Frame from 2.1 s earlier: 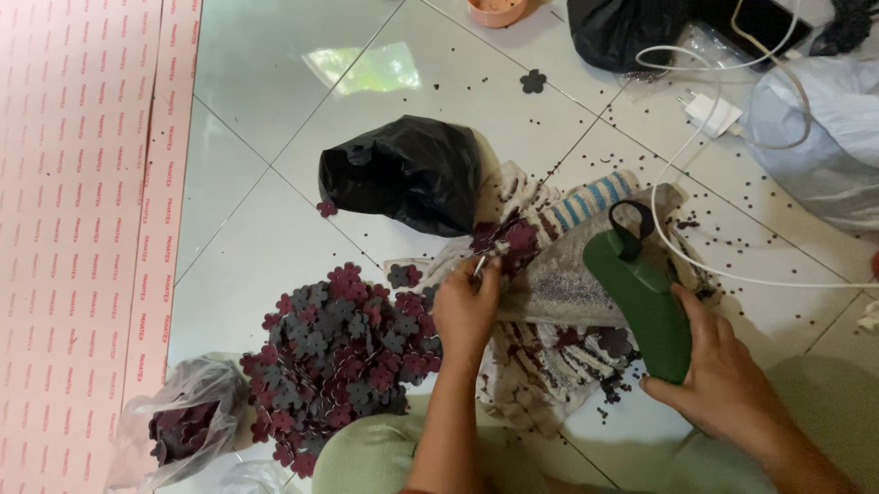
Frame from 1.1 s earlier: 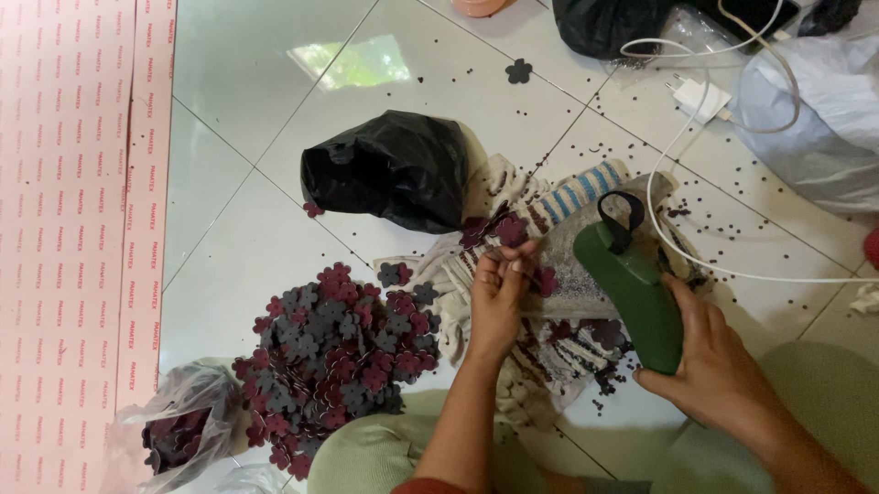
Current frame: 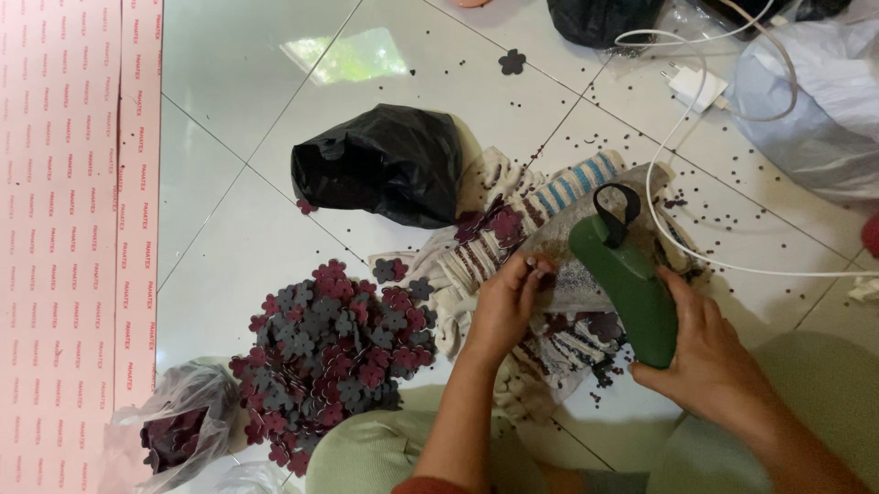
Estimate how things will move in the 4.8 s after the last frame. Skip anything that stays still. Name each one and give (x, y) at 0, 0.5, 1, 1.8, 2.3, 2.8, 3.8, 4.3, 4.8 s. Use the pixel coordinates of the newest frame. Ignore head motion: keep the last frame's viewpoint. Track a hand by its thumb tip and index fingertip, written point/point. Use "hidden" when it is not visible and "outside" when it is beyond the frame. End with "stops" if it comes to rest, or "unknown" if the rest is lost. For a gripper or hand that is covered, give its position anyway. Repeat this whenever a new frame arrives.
green shoe last with black loop: (628, 288) (709, 285) (593, 289) (653, 278) (638, 297) (630, 308) (628, 296) stops
thin metal hole punch: (533, 272) (551, 267) (552, 268) (554, 268) (538, 258) (469, 248) (497, 240) (531, 279) (503, 252)
maroon and gray flower cutout: hidden hidden hidden hidden hidden (505, 226) (506, 223) (548, 273) (547, 278)
left hand: (539, 273)/(544, 265) (546, 278)/(549, 262) (546, 283)/(550, 271) (553, 279)/(557, 264) (542, 270)/(548, 262) (482, 253)/(489, 248) (499, 245)/(492, 234) (528, 288)/(532, 279) (508, 255)/(512, 237)
right hand: (624, 370)/(666, 263) (637, 410)/(674, 292) (610, 382)/(657, 279) (628, 396)/(664, 291) (635, 384)/(699, 287) (632, 385)/(677, 287) (628, 374)/(669, 276) stops

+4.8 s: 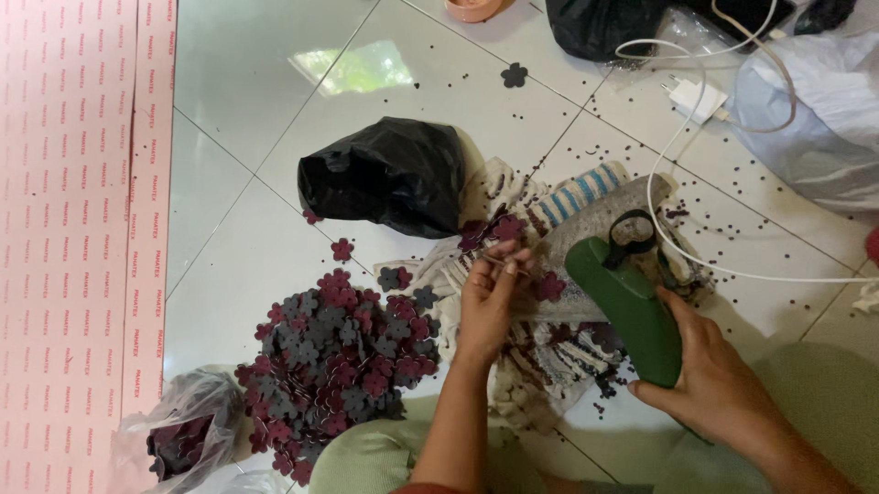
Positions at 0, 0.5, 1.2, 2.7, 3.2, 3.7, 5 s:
green shoe last with black loop: (629, 307) (628, 309) (627, 309) (598, 313) (752, 332) (630, 337) (638, 307)
thin metal hole punch: (505, 262) (517, 262) (536, 275) hidden (571, 277) (547, 266) (502, 241)
left hand: (510, 264)/(515, 247) (526, 270)/(531, 252) (544, 285)/(547, 269) (556, 300)/(556, 292) (564, 293)/(572, 274) (553, 278)/(557, 262) (515, 250)/(500, 243)
right hand: (631, 388)/(668, 288) (629, 389)/(667, 286) (630, 391)/(666, 287) (623, 399)/(655, 299) (614, 387)/(646, 322) (649, 421)/(672, 312) (638, 386)/(686, 288)

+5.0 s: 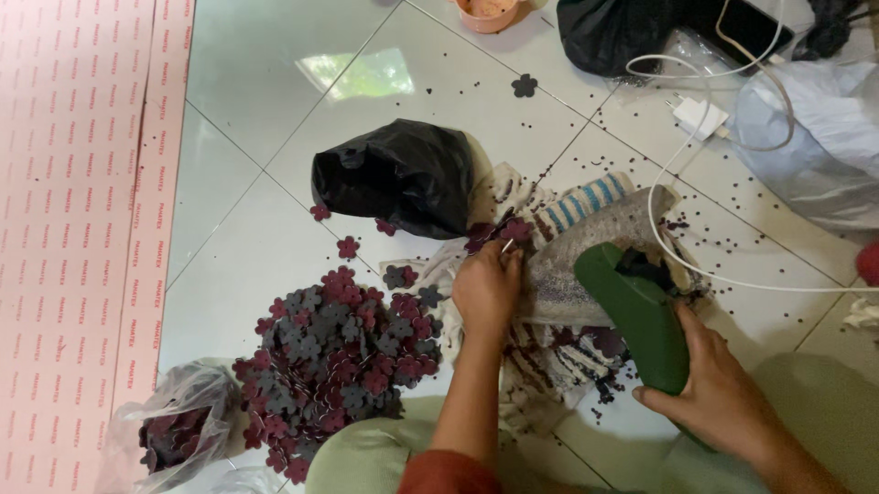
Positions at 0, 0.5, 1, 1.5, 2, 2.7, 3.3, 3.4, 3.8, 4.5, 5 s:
green shoe last with black loop: (637, 316) (634, 314) (632, 316) (631, 316) (631, 317) (624, 313) (791, 404) (619, 297) (717, 301) (628, 338) (644, 316)
thin metal hole punch: (507, 246) (538, 286) (512, 264) (522, 268) (544, 280) (554, 279) (563, 277) (563, 278) (564, 281) (553, 274) (523, 274)
maroon and gray flower cutout: (514, 236) (557, 289) (395, 273) stops
left hand: (519, 255)/(504, 248) (545, 293)/(538, 281) (528, 272)/(529, 259) (537, 275)/(541, 262) (548, 288)/(553, 277) (557, 296)/(562, 282) (565, 292)/(567, 276) (562, 296)/(566, 280) (566, 292)/(567, 280) (557, 285)/(557, 270) (527, 281)/(522, 271)
right hand: (635, 393)/(685, 299) (634, 392)/(677, 296) (632, 396)/(678, 301) (632, 396)/(676, 301) (631, 397)/(676, 301) (615, 400)/(664, 285) (635, 396)/(712, 279) (611, 392)/(657, 284) (646, 412)/(689, 310) (644, 425)/(677, 327) (639, 397)/(696, 312)

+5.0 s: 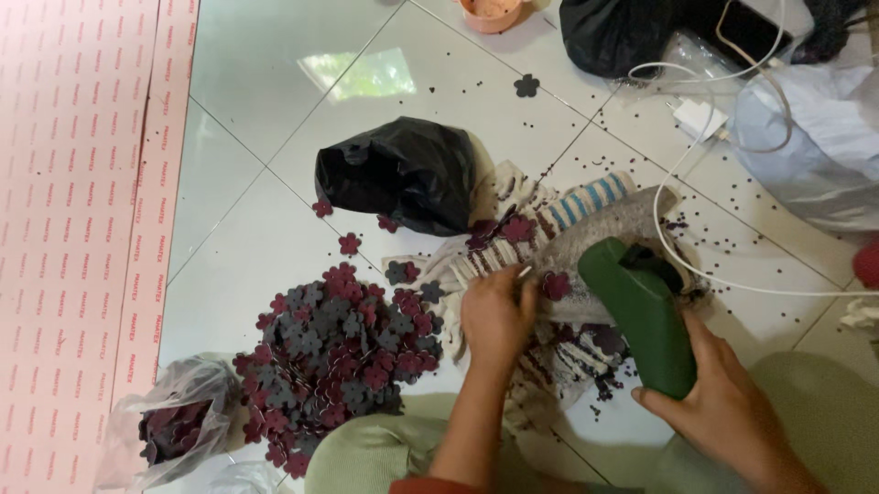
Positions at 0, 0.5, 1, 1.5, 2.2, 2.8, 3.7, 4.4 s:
green shoe last with black loop: (643, 314) (635, 312) (633, 313) (628, 311) (628, 311) (628, 311) (599, 306) (597, 313)
thin metal hole punch: (523, 272) (476, 272) (516, 231) (558, 292) (521, 268) (532, 272) hidden hidden
maroon and gray flower cutout: hidden hidden (515, 224) (532, 251) (556, 290) (556, 290) hidden hidden
left hand: (527, 279)/(522, 268) (486, 275)/(473, 262) (523, 240)/(511, 232) (558, 297)/(556, 282) (539, 274)/(540, 265) (544, 278)/(548, 270) (561, 298)/(569, 283) (566, 298)/(569, 287)
right hand: (637, 395)/(695, 310) (628, 386)/(681, 295) (627, 388)/(676, 301) (625, 386)/(675, 297) (622, 386)/(672, 294) (621, 386)/(671, 295) (612, 392)/(654, 297) (623, 402)/(658, 314)

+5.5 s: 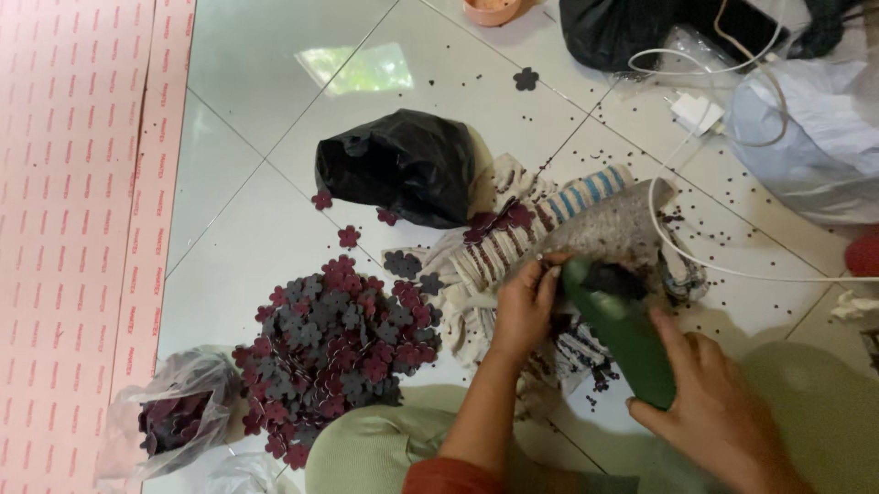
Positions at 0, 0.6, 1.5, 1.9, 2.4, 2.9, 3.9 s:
green shoe last with black loop: (621, 329) (641, 296) (635, 296) (632, 292) (632, 293) (630, 293) (779, 295)
thin metal hole punch: (545, 263) (554, 277) (473, 241) (546, 277) (515, 255) (519, 257) (558, 267)
maroon and gray flower cutout: hidden (561, 281) (408, 256) stops
left hand: (552, 271)/(558, 263) (557, 283)/(549, 267) (467, 252)/(469, 246) (541, 288)/(541, 274) (530, 258)/(533, 248) (529, 261)/(533, 244) (557, 284)/(562, 253)
right hand: (637, 409)/(668, 312) (635, 369)/(691, 289) (625, 368)/(687, 294) (621, 366)/(679, 284) (618, 367)/(679, 286) (617, 368)/(678, 288) (656, 402)/(745, 288)

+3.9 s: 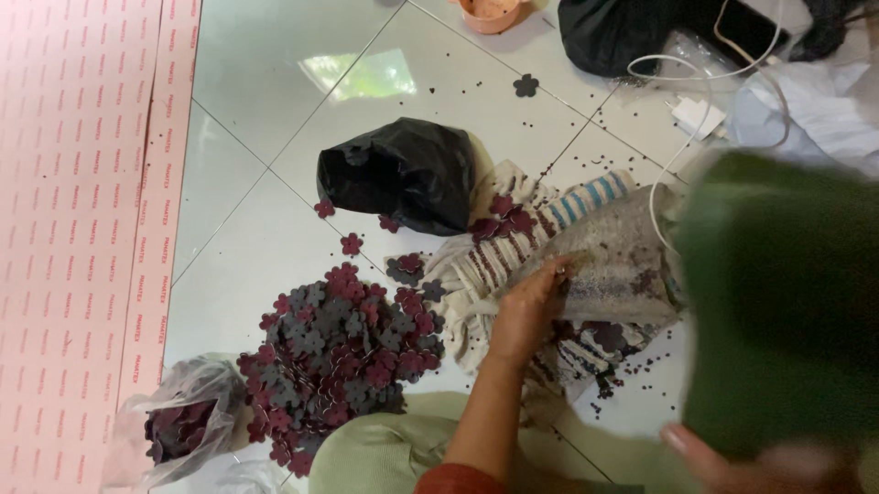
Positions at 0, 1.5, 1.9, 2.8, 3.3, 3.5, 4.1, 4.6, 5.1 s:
green shoe last with black loop: (783, 302) (615, 298) (593, 299) (636, 301) (631, 301) (631, 301) (628, 301) (623, 325) (653, 286)
thin metal hole punch: (560, 273) hidden hidden (548, 267) (462, 238) (488, 228) (533, 265) (534, 269) (545, 281)
maroon and gray flower cutout: hidden hidden hidden (553, 277) (457, 253) (422, 244) stops
maroon and gray flower cutout: hidden hidden hidden hidden hidden (495, 227) (538, 270) (551, 271) (555, 270)
left hand: (559, 290)/(564, 259) (562, 288)/(562, 277) (561, 290)/(559, 279) (548, 279)/(542, 259) (470, 246)/(458, 239) (495, 235)/(484, 228) (538, 268)/(528, 267) (539, 274)/(532, 270) (544, 289)/(536, 281)
right hand: (660, 411)/(748, 295) (625, 388)/(677, 289) (607, 382)/(649, 290) (631, 378)/(678, 291) (626, 375)/(674, 288) (623, 374)/(672, 284) (624, 376)/(666, 282) (634, 403)/(663, 300) (640, 364)/(701, 276)

